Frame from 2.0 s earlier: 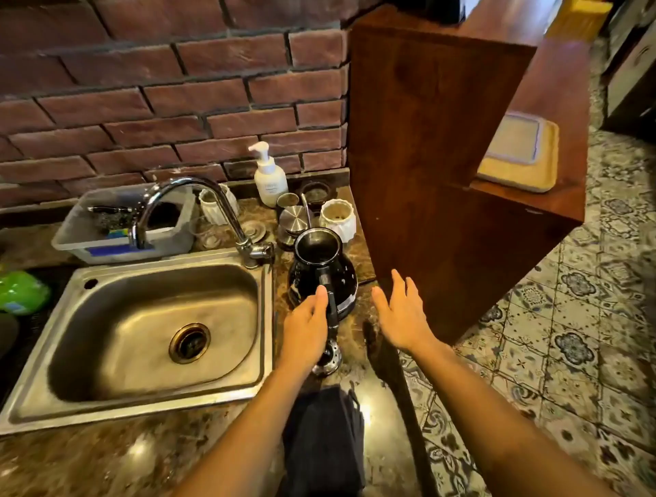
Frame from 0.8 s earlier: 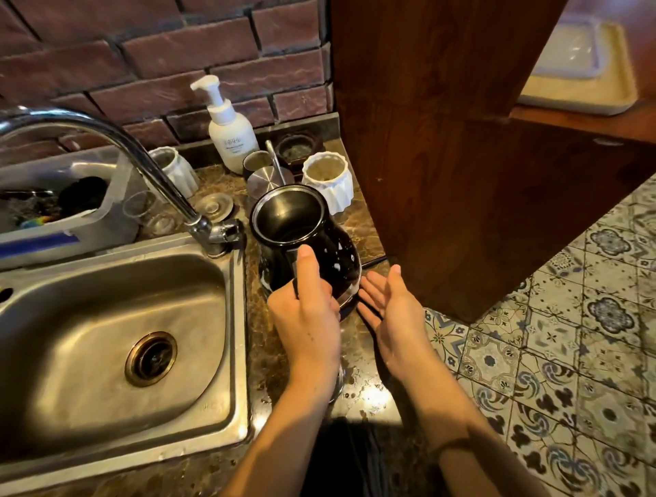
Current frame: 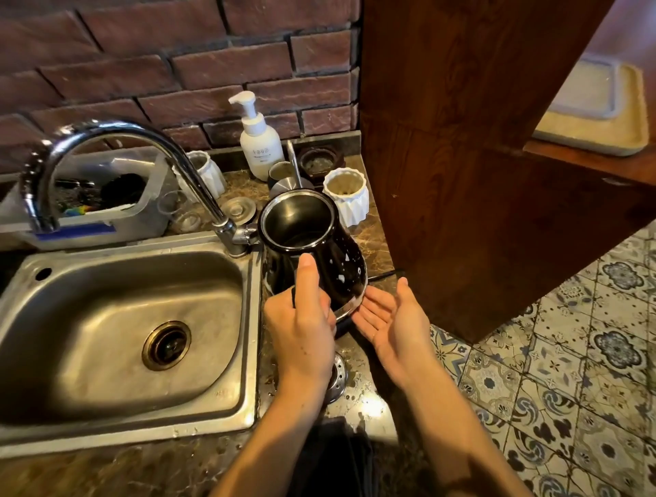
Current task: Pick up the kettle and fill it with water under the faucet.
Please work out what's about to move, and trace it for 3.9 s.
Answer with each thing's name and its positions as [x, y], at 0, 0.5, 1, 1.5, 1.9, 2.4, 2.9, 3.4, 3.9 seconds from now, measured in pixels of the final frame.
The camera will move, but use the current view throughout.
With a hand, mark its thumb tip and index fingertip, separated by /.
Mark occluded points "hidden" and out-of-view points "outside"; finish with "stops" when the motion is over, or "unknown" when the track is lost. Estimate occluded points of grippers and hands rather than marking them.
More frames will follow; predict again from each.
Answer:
black gooseneck kettle: [313, 251] [284, 274] [50, 451] outside outside outside outside outside outside
left hand: [312, 262]/[327, 321] [287, 288]/[302, 373] [83, 480]/outside outside outside outside outside outside/[15, 381] [26, 311]/[38, 370]
right hand: [397, 281]/[358, 291] [396, 302]/[352, 314] [348, 370]/[300, 375] [247, 431]/[203, 436] [138, 435]/[97, 442] [77, 406]/[37, 412] [144, 347]/[116, 353] [186, 324]/[161, 332] [209, 282]/[236, 271]

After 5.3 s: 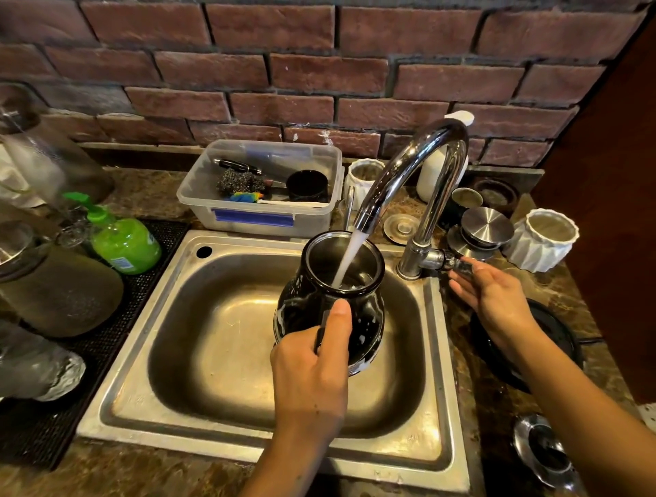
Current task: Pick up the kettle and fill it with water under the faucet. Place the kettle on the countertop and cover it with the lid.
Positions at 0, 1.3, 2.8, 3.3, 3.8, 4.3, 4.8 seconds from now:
black gooseneck kettle: [332, 299] [336, 305] [329, 305] [326, 302] [292, 312] [231, 368] [211, 486]
left hand: [349, 297]/[370, 382] [352, 307]/[365, 386] [340, 316]/[341, 386] [335, 316]/[352, 383] [297, 329]/[290, 406] [226, 397]/[215, 484] outside
right hand: [477, 265]/[462, 259] [477, 264]/[465, 263] [476, 265]/[466, 260] [460, 268]/[455, 259] [387, 332]/[362, 338] [358, 382]/[327, 384] [353, 456]/[316, 453]

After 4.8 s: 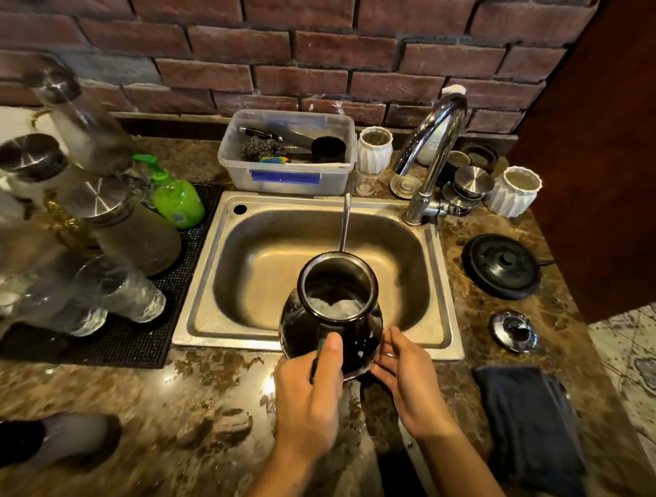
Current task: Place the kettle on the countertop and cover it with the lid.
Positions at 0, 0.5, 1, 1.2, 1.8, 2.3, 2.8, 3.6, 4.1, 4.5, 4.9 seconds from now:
black gooseneck kettle: [332, 316] [333, 370] [333, 390] [334, 391] [334, 397] [332, 401] [332, 399] [336, 411] stops
left hand: [338, 338]/[334, 401] [336, 415]/[339, 479] [337, 437]/outside [336, 446]/outside [337, 453]/outside [337, 458]/outside [342, 460]/outside [362, 433]/[348, 442] [556, 377]/[546, 391] [544, 325]/[545, 348] [511, 302]/[525, 329]
right hand: [392, 329]/[365, 332] [393, 377]/[367, 379] [392, 396]/[372, 396] [394, 394]/[374, 395] [392, 398]/[372, 405] [390, 400]/[370, 409] [388, 398]/[364, 403] [435, 377]/[427, 383] [523, 350]/[509, 357] [550, 329]/[531, 325] [530, 326]/[525, 309]

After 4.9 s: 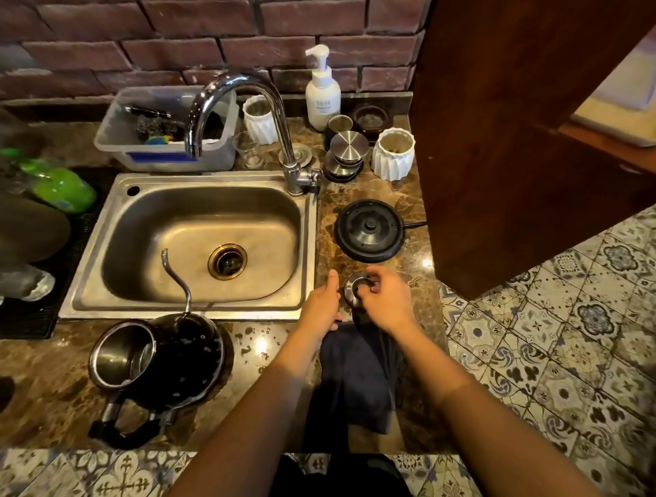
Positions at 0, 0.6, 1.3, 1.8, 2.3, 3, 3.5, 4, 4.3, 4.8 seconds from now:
round metal kettle lid: [360, 290] [361, 295] [310, 316] [228, 341] [140, 356] [101, 358] [112, 353] stops
left hand: [333, 267]/[347, 290] [334, 274]/[351, 290] [261, 304]/[290, 315] [165, 339]/[203, 343] [91, 362]/[115, 352] [62, 369]/[76, 363] [76, 366]/[92, 353] [94, 378]/[97, 344] [98, 375]/[100, 347] [95, 375]/[96, 349]
right hand: [360, 287]/[365, 271] [368, 296]/[366, 286] [313, 317]/[310, 304] [228, 345]/[223, 328] [130, 360]/[125, 344] [95, 360]/[92, 343] [98, 363]/[100, 343] [111, 378]/[130, 344] stops

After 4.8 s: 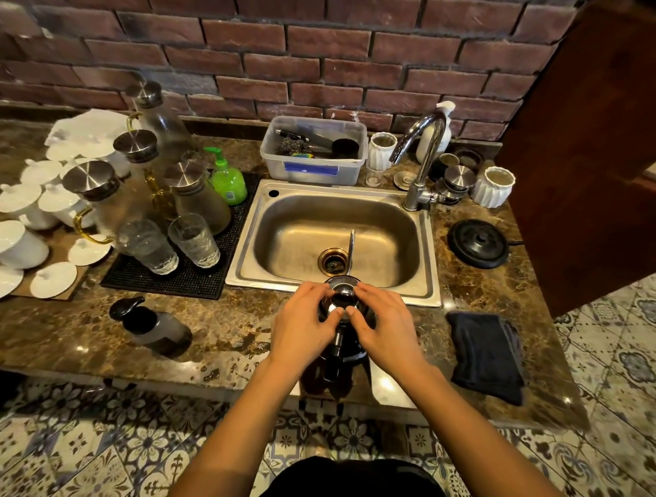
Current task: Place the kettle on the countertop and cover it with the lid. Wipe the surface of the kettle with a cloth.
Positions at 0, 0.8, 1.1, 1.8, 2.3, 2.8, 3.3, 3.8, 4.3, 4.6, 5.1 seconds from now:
round metal kettle lid: [342, 295] [368, 299] stops
dark gray cloth: [486, 355] [486, 355] [489, 352] [489, 358] [496, 350] [509, 341] [464, 295] [393, 318] [370, 328] [359, 327] [366, 331]
left hand: [341, 306]/[334, 289] [458, 362]/[452, 351] [476, 382]/[472, 367] [464, 385]/[466, 373] [490, 389]/[468, 363] [488, 344]/[479, 332] [437, 281]/[435, 275] [372, 281]/[377, 281] [371, 288]/[376, 292] [369, 276]/[367, 273] [363, 262]/[369, 270]
right hand: [349, 312]/[354, 290] [482, 370]/[481, 357] [523, 396]/[517, 380] [521, 422]/[524, 409] [544, 356]/[538, 352] [553, 325]/[541, 319] [507, 289]/[497, 291] [408, 326]/[402, 327] [378, 302]/[372, 291] [381, 301]/[369, 287] [368, 333]/[375, 310]

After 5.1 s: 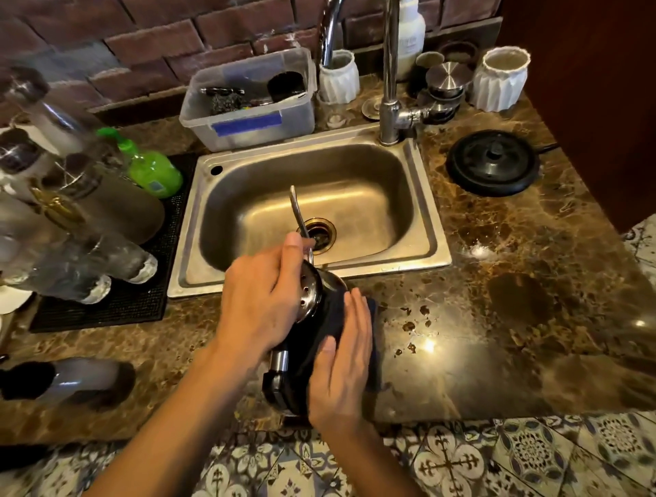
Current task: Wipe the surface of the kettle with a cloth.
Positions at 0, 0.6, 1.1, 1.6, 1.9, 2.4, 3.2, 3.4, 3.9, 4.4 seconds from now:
black gooseneck kettle: [305, 323] [309, 323] [306, 320] [312, 321] [303, 323] [309, 318] [308, 321] [298, 320] [295, 316] [293, 318]
dark gray cloth: [338, 328] [329, 301] [346, 336] [325, 282] [327, 298] [327, 289] [333, 275] [327, 287] [318, 284] [348, 300]
left hand: [288, 231]/[316, 240] [291, 231]/[309, 234] [284, 231]/[311, 233] [281, 229]/[307, 227] [280, 229]/[306, 225] [281, 228]/[290, 217] [277, 227]/[292, 217] [270, 227]/[290, 216] [270, 228]/[291, 215] [271, 230]/[295, 222]
right hand: [334, 333]/[345, 295] [318, 280]/[314, 259] [336, 334]/[351, 298] [318, 260]/[303, 261] [330, 308]/[333, 265] [310, 276]/[315, 265] [320, 268]/[315, 260] [326, 293]/[323, 262] [310, 275]/[304, 252] [345, 305]/[348, 286]

